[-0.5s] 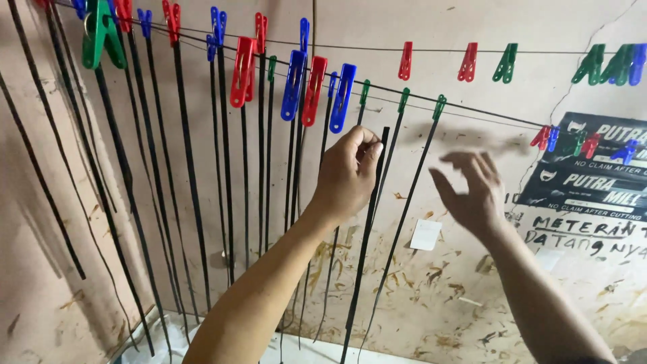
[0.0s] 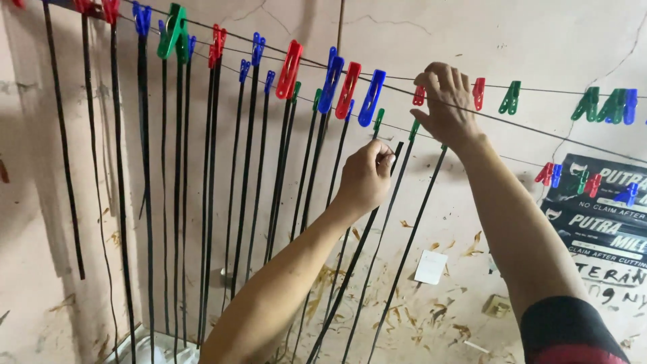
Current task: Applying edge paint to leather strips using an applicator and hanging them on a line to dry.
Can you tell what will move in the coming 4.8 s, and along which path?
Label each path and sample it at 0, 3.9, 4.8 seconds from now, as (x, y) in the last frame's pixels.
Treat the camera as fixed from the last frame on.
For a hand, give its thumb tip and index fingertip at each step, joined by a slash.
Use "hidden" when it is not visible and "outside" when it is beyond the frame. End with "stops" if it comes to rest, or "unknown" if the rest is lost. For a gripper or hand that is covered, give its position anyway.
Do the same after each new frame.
long black leather strip: (356, 253) (354, 226) (320, 241)
left hand: (389, 156)/(389, 159) (366, 221)/(366, 224) outside

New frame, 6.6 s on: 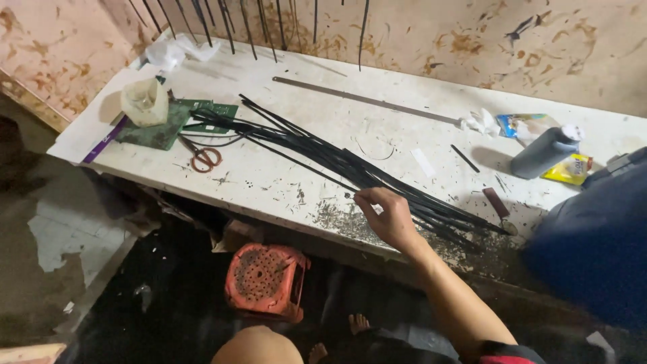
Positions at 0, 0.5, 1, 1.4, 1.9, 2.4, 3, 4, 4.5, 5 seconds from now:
long black leather strip: hidden hidden hidden hidden (416, 188) (418, 197) (427, 192) (593, 161) outside outside
left hand: (325, 167)/(347, 191) (334, 148)/(339, 166) unknown
right hand: (356, 197)/(355, 194) (382, 193)/(380, 190) (421, 177)/(419, 175) (418, 179)/(428, 189) (404, 208)/(402, 203) (400, 221)/(402, 217) (411, 215)/(414, 215) (599, 171)/(593, 166) outside outside

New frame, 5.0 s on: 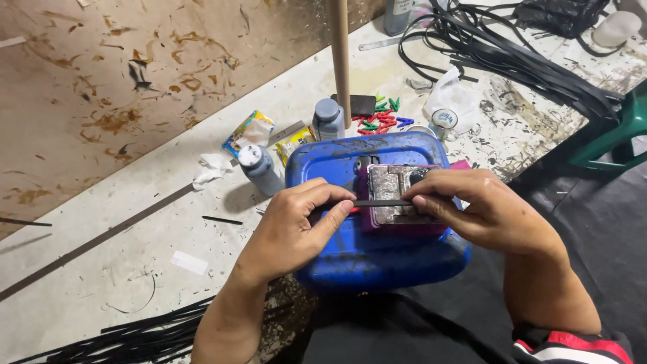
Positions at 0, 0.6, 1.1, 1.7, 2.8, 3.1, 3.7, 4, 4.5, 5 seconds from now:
long black leather strip: (382, 203) (394, 190) (395, 190) (408, 192) (429, 191) (418, 191) (419, 191) (423, 192) stops
left hand: (351, 207)/(353, 205) (366, 194)/(369, 188) (379, 193)/(380, 187) (390, 196)/(388, 194) (404, 198)/(401, 200) stops
right hand: (418, 206)/(405, 202) (435, 194)/(421, 188) (419, 190)/(412, 190) (436, 193)/(426, 195) (461, 192)/(449, 191) (442, 191)/(427, 190) (443, 194)/(430, 192) (452, 194)/(440, 193) (453, 192)/(440, 194) (457, 196)/(444, 195)

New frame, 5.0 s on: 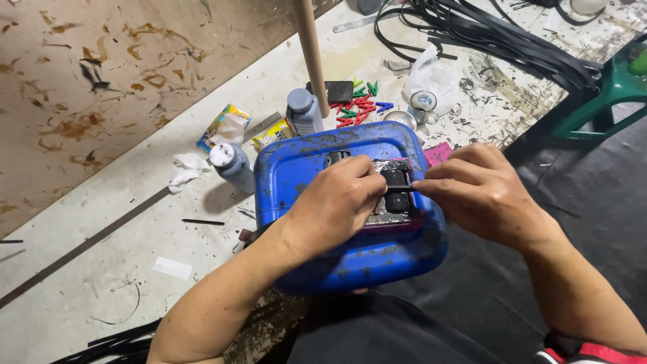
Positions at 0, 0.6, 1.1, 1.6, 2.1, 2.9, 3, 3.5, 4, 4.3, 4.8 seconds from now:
right hand: (430, 189)/(416, 188) (414, 190)/(402, 189) (415, 189)/(405, 189) (413, 190)/(403, 190) (411, 189)/(400, 189) (428, 189)/(419, 190) (416, 189)/(406, 191) (413, 193)/(405, 193) (415, 192)/(407, 191) (439, 189)/(430, 190) (437, 191)/(432, 190)

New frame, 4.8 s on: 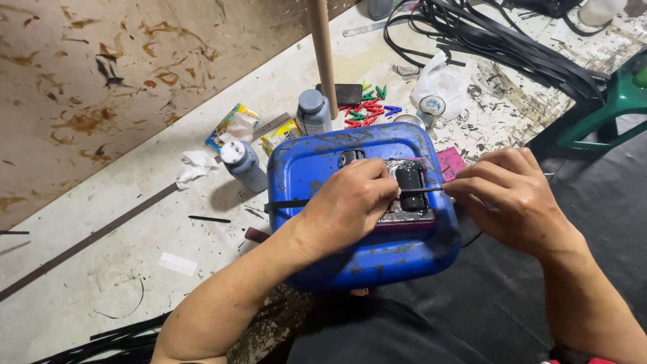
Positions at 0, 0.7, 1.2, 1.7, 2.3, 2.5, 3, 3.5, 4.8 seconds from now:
long black leather strip: (419, 189) (405, 190) (407, 191) (406, 191) (411, 191) (420, 189) (420, 189) (416, 189) (416, 184)
right hand: (449, 191)/(443, 191) (422, 193)/(420, 191) (424, 191)/(424, 192) (420, 192)/(424, 192) (428, 188)/(432, 190) (440, 190)/(445, 191) (445, 189)/(446, 190) (436, 190)/(439, 189) (432, 186)/(440, 184)

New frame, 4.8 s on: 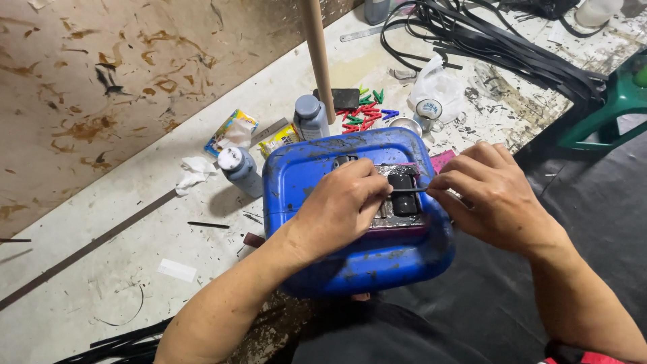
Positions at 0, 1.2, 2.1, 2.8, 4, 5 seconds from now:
long black leather strip: (408, 190) (422, 190) (452, 191) (460, 213) outside outside
left hand: (383, 194)/(384, 199) (387, 197)/(403, 194) (417, 190)/(422, 179) (429, 215)/(416, 221) outside outside
right hand: (425, 193)/(432, 191) (437, 191)/(448, 190) (475, 192)/(488, 192) (490, 218)/(505, 222) outside outside

